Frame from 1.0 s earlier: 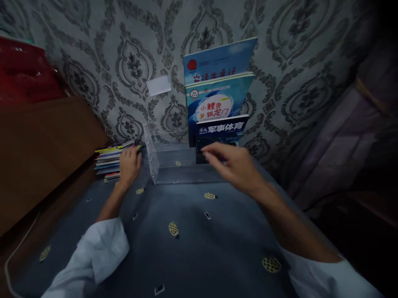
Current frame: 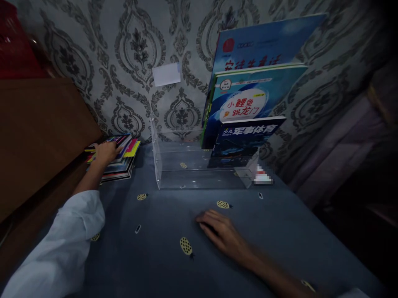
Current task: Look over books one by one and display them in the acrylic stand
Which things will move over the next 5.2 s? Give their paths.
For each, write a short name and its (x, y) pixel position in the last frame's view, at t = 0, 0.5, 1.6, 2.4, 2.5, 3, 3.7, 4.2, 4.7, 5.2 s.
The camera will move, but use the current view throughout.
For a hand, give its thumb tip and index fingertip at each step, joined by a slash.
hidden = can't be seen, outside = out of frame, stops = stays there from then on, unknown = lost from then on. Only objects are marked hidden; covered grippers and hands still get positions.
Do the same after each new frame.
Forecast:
magenta and black book with purple starburst cover: (113, 145) (108, 150) (117, 202) (131, 227) (135, 236) (190, 258) (206, 254) stops
left hand: (121, 147)/(115, 148) (108, 158)/(111, 156) (111, 219)/(122, 198) (131, 202)/(130, 190) (137, 207)/(136, 194) (173, 215)/(174, 203) (175, 212)/(178, 208) (180, 216)/(185, 208) (191, 218)/(198, 208) (199, 218)/(207, 208)
right hand: (201, 223)/(195, 224) (201, 223)/(194, 225) (199, 224)/(193, 224) (199, 224)/(194, 225) (199, 225)/(194, 225) (203, 221)/(196, 218) (210, 214)/(203, 210) (210, 215)/(202, 211) (209, 215)/(202, 210) (210, 216)/(200, 202)

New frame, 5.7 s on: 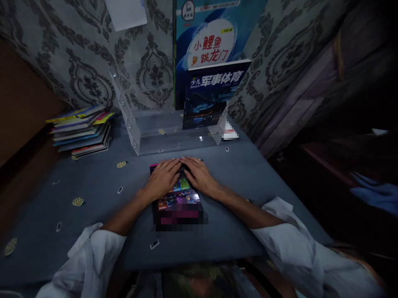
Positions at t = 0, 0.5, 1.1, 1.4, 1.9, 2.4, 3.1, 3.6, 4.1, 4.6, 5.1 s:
left hand: (178, 174)/(183, 163) (179, 174)/(183, 164) (179, 175)/(185, 168) (180, 175)/(185, 168) (182, 177)/(188, 167) (182, 178)/(186, 169) (168, 181)/(169, 168) (176, 191)/(176, 174) (190, 196)/(193, 179) (158, 180)/(160, 168) (157, 178)/(156, 168)
right hand: (185, 171)/(177, 161) (188, 174)/(179, 164) (191, 178)/(182, 173) (190, 178)/(182, 174) (189, 179)/(181, 175) (189, 179)/(181, 175) (190, 179)/(183, 175) (189, 180)/(180, 175) (193, 176)/(184, 168) (185, 190)/(178, 181) (190, 192)/(182, 184)

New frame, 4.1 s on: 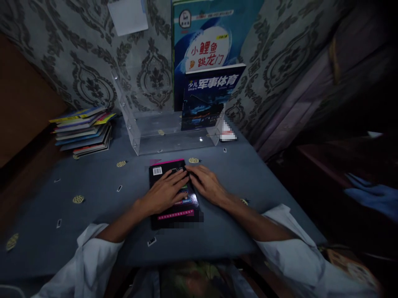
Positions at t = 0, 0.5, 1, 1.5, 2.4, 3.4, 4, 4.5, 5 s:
magenta and black book with purple starburst cover: (174, 191) (174, 190) (173, 191) (173, 191) (173, 171) (177, 185) stops
left hand: (188, 195)/(191, 179) (156, 179)/(159, 168) (155, 177)/(155, 168) (154, 174)/(153, 162) (152, 187)/(160, 175) (157, 171)/(163, 165) (160, 168)/(168, 163) (161, 170)/(172, 162) (173, 166)/(183, 160)
right hand: (191, 176)/(182, 167) (183, 189)/(176, 181) (187, 191)/(180, 183) (186, 192)/(179, 183) (195, 164)/(185, 159) (187, 177)/(178, 173) (184, 177)/(177, 171) (186, 174)/(180, 169) (187, 173)/(181, 168)

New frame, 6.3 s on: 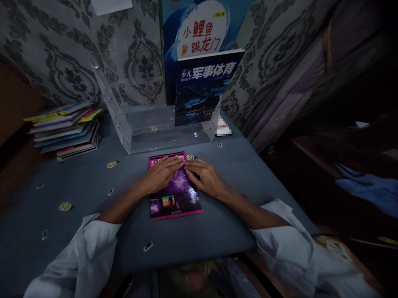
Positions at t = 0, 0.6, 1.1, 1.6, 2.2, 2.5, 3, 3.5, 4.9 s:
magenta and black book with purple starburst cover: (173, 184) (173, 185) (168, 175) stops
left hand: (174, 171)/(186, 164) (178, 176)/(187, 170) (173, 167)/(181, 161) (172, 168)/(181, 161) (153, 164)/(157, 155) (160, 172)/(165, 164) (177, 175)/(184, 166) (181, 183)/(188, 171) (169, 220)/(177, 205)
right hand: (186, 170)/(181, 171) (189, 177)/(181, 175) (181, 174)/(175, 165) (183, 177)/(176, 169) (183, 177)/(177, 169) (184, 176)/(177, 169) (186, 177)/(179, 175) (190, 188)/(182, 181) (199, 208)/(187, 200)

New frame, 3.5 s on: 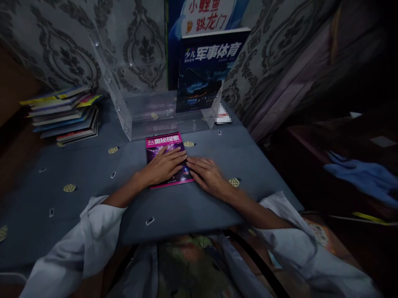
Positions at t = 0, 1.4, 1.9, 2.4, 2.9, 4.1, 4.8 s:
left hand: (181, 166)/(188, 157) (170, 198)/(178, 186) (151, 203)/(158, 189) (151, 202)/(158, 190) (152, 202)/(158, 188) (151, 202)/(158, 189) (160, 188)/(162, 172)
right hand: (190, 171)/(182, 165) (198, 188)/(187, 182) (191, 193)/(179, 185) (155, 200)/(145, 182) (150, 165)/(142, 156) (175, 157)/(169, 143) (182, 185)/(172, 167)

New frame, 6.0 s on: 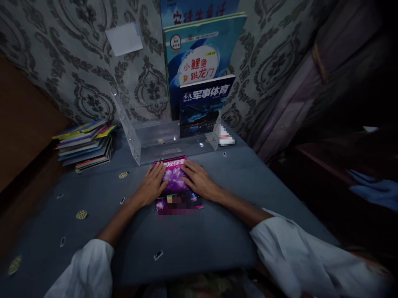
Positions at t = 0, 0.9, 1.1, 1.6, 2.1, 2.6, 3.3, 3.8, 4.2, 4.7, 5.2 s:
left hand: (168, 180)/(167, 166) (177, 178)/(178, 164) (179, 177)/(180, 162) (181, 177)/(182, 161) (185, 172)/(188, 160) (186, 172)/(189, 162) (186, 172)/(191, 169) (188, 181)/(195, 179) (192, 196)/(200, 195) (194, 211)/(205, 208) (192, 205)/(195, 186)
right hand: (182, 178)/(178, 168) (182, 179)/(178, 168) (183, 179)/(177, 167) (187, 173)/(184, 156) (188, 166)/(185, 150) (189, 166)/(185, 151) (189, 166)/(185, 151) (190, 165)/(182, 161) (189, 170)/(181, 162) (187, 176)/(180, 164) (187, 175)/(180, 165)

